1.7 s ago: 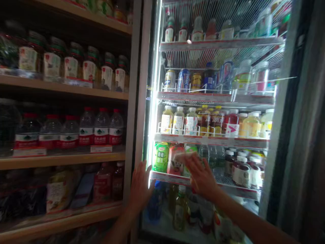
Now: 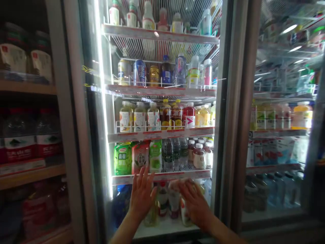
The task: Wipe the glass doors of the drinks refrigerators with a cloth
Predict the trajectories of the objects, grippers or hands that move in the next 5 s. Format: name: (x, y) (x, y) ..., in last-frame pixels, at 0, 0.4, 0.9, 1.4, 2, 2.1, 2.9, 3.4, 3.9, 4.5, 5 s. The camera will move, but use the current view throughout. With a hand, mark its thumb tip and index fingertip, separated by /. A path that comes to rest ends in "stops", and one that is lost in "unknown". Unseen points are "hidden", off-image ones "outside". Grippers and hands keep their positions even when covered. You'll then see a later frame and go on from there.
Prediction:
small light-colored cloth: (180, 184) (176, 164) (136, 187) (101, 170) (121, 123) (140, 97) (201, 90) (189, 86) (121, 86) (111, 83) (197, 80)
left hand: (153, 184)/(155, 171) (141, 190)/(141, 177) (120, 189)/(117, 175) (86, 193)/(81, 178) (97, 154)/(92, 140) (101, 145)/(97, 133) (124, 113)/(117, 100) (126, 111)/(116, 98) (101, 112)/(88, 98) unknown
right hand: (188, 193)/(177, 182) (181, 187)/(174, 173) (143, 201)/(133, 188) (111, 193)/(98, 183) (133, 138)/(118, 129) (141, 121)/(134, 107) (191, 107)/(196, 94) (176, 104)/(179, 88) (129, 105)/(121, 87) (113, 108)/(104, 91) (183, 102)/(189, 86)

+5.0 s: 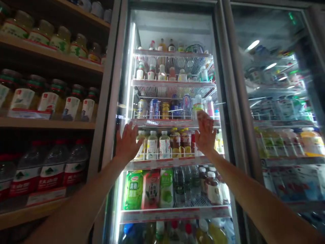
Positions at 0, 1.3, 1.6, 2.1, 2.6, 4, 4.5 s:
small light-colored cloth: (203, 117) (224, 138) (213, 133) (202, 143) (204, 155) (206, 153) (161, 171)
left hand: (142, 137)/(136, 126) (154, 148)/(147, 136) (155, 152)/(148, 139) (156, 160)/(149, 145) (157, 162)/(149, 148) (158, 171)/(151, 156) (152, 185)/(150, 170)
right hand: (193, 134)/(197, 121) (208, 153)/(217, 140) (199, 153)/(204, 139) (196, 161)/(197, 148) (206, 168)/(209, 154) (197, 175)/(198, 160) (169, 183)/(161, 169)

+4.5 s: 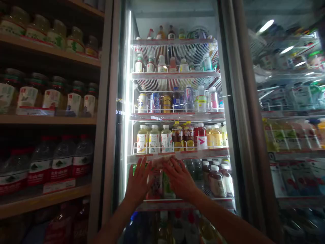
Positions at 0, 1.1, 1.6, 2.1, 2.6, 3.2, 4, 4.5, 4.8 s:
small light-colored cloth: (162, 163) (175, 115) (184, 107) (152, 107) (149, 113) (133, 120) (130, 126) (160, 141) (152, 142)
left hand: (154, 176)/(152, 161) (177, 126)/(177, 115) (184, 118)/(188, 109) (163, 116)/(161, 106) (161, 121)/(157, 111) (150, 128)/(147, 119) (145, 133)/(141, 123) (158, 152)/(161, 142) (157, 153)/(157, 142)
right hand: (170, 174)/(162, 161) (204, 141)/(206, 127) (210, 133)/(212, 121) (206, 132)/(213, 121) (207, 133)/(214, 120) (207, 132)/(214, 120) (208, 133)/(214, 121) (209, 133)/(214, 122) (196, 139)/(196, 126)

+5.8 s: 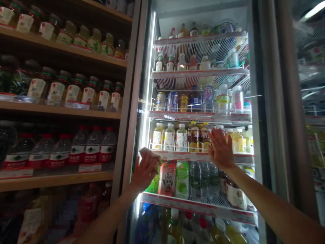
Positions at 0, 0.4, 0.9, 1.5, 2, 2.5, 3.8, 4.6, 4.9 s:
small light-colored cloth: (150, 156) (163, 161) (173, 142) (152, 125) (202, 121) (279, 113) (238, 125) (213, 137) (254, 145)
left hand: (153, 169)/(155, 158) (164, 172)/(166, 162) (175, 157)/(175, 145) (163, 134)/(160, 125) (204, 134)/(201, 117) (194, 137)/(187, 121) (187, 136)/(181, 123) (183, 158)/(179, 141) (184, 161)/(179, 143)
right hand: (208, 145)/(208, 132) (208, 146)/(208, 132) (210, 152)/(209, 137) (223, 154)/(219, 142) (202, 136)/(198, 125) (237, 113)/(233, 104) (229, 135)/(236, 122) (209, 150)/(212, 136) (231, 156)/(242, 143)

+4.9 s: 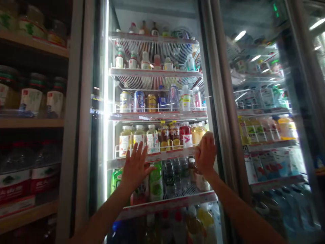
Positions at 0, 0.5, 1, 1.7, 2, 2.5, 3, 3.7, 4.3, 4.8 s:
small light-colored cloth: (208, 138) (173, 157) (182, 164) (189, 178) (175, 187) (194, 184) (221, 190) (152, 188) (107, 223) (98, 210)
left hand: (154, 165)/(147, 147) (153, 175)/(147, 158) (152, 189)/(147, 170) (153, 203)/(149, 185) (151, 209)/(150, 191) (150, 214)/(148, 194) (148, 223)/(145, 203) (125, 230)/(122, 209) outside/(90, 229) (78, 243)/(72, 220)
right hand: (194, 150)/(200, 138) (177, 170)/(173, 157) (180, 178)/(176, 165) (192, 193)/(189, 180) (183, 201)/(175, 190) (195, 203)/(190, 190) (205, 206)/(210, 193) (157, 220)/(146, 210) outside (104, 225)/(92, 218)

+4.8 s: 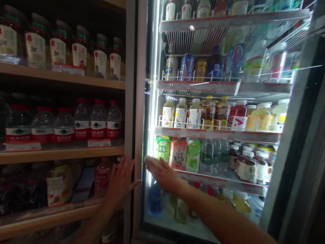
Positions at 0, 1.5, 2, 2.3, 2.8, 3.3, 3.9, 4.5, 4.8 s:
small light-colored cloth: (150, 161) (218, 94) (298, 81) (269, 80) (287, 56) (261, 46) (206, 47) (141, 107) (147, 101)
left hand: (137, 177)/(133, 160) (176, 123)/(167, 105) (182, 118)/(174, 99) (186, 113)/(177, 93) (185, 107)/(176, 86) (176, 99)/(168, 77) (161, 100)/(153, 77) (140, 103)/(128, 81) (139, 106)/(128, 84)
right hand: (155, 172)/(146, 164) (219, 115)/(213, 101) (261, 98)/(274, 78) (256, 97)/(259, 79) (254, 78)/(263, 60) (248, 69)/(248, 53) (193, 73)/(189, 55) (149, 115)/(137, 111) (156, 114)/(145, 107)

